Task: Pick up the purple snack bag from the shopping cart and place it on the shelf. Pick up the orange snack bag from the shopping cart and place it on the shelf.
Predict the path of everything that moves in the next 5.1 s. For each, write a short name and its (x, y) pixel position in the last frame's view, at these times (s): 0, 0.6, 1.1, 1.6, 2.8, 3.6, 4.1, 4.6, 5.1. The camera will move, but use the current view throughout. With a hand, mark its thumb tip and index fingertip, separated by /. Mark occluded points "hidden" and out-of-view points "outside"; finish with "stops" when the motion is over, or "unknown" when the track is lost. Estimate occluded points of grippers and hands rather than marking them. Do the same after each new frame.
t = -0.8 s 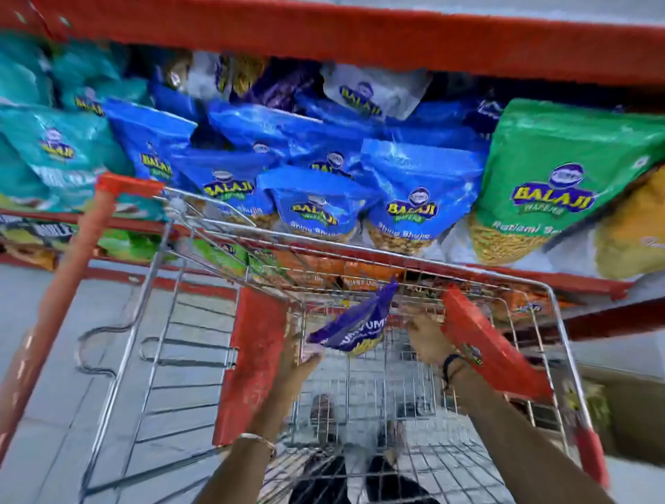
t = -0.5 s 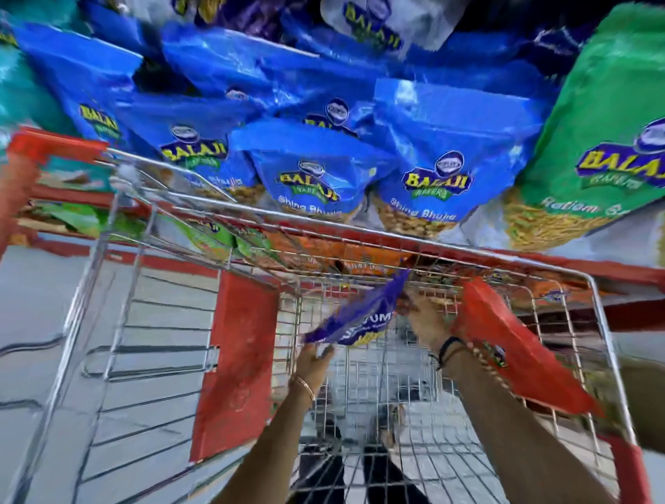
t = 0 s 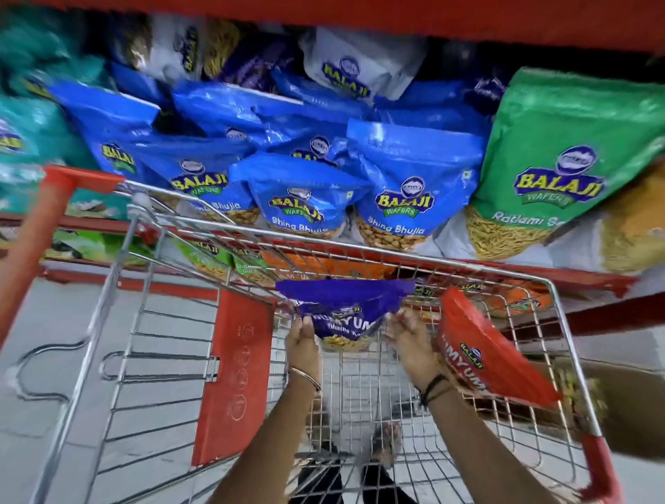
purple Numyums snack bag: (345, 312) (483, 163) hidden outside outside stops
orange Numyums snack bag: (484, 353) (484, 353) (484, 353) (484, 353) (484, 353) (478, 355) (492, 337) outside hidden
left hand: (311, 322)/(310, 326) (341, 157)/(370, 155) unknown
right hand: (385, 317)/(384, 319) (606, 186)/(637, 195) unknown

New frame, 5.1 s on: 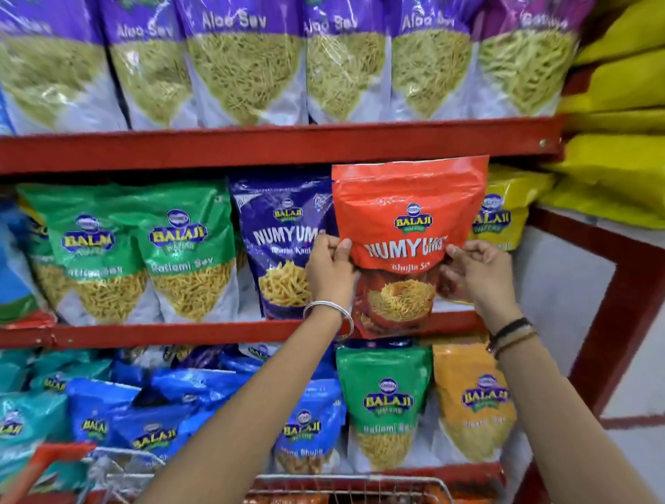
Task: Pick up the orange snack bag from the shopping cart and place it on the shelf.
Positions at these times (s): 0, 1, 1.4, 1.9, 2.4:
orange Numyums snack bag: (403, 244) (387, 225) (392, 237) stops
left hand: (345, 239)/(348, 248) (361, 249)/(360, 251) (345, 257)/(363, 264) (303, 297)/(304, 282) (245, 278)/(261, 273)
right hand: (449, 246)/(460, 249) (431, 232)/(415, 249) (456, 252)/(420, 268) (409, 293)/(389, 290) (330, 255)/(326, 261)

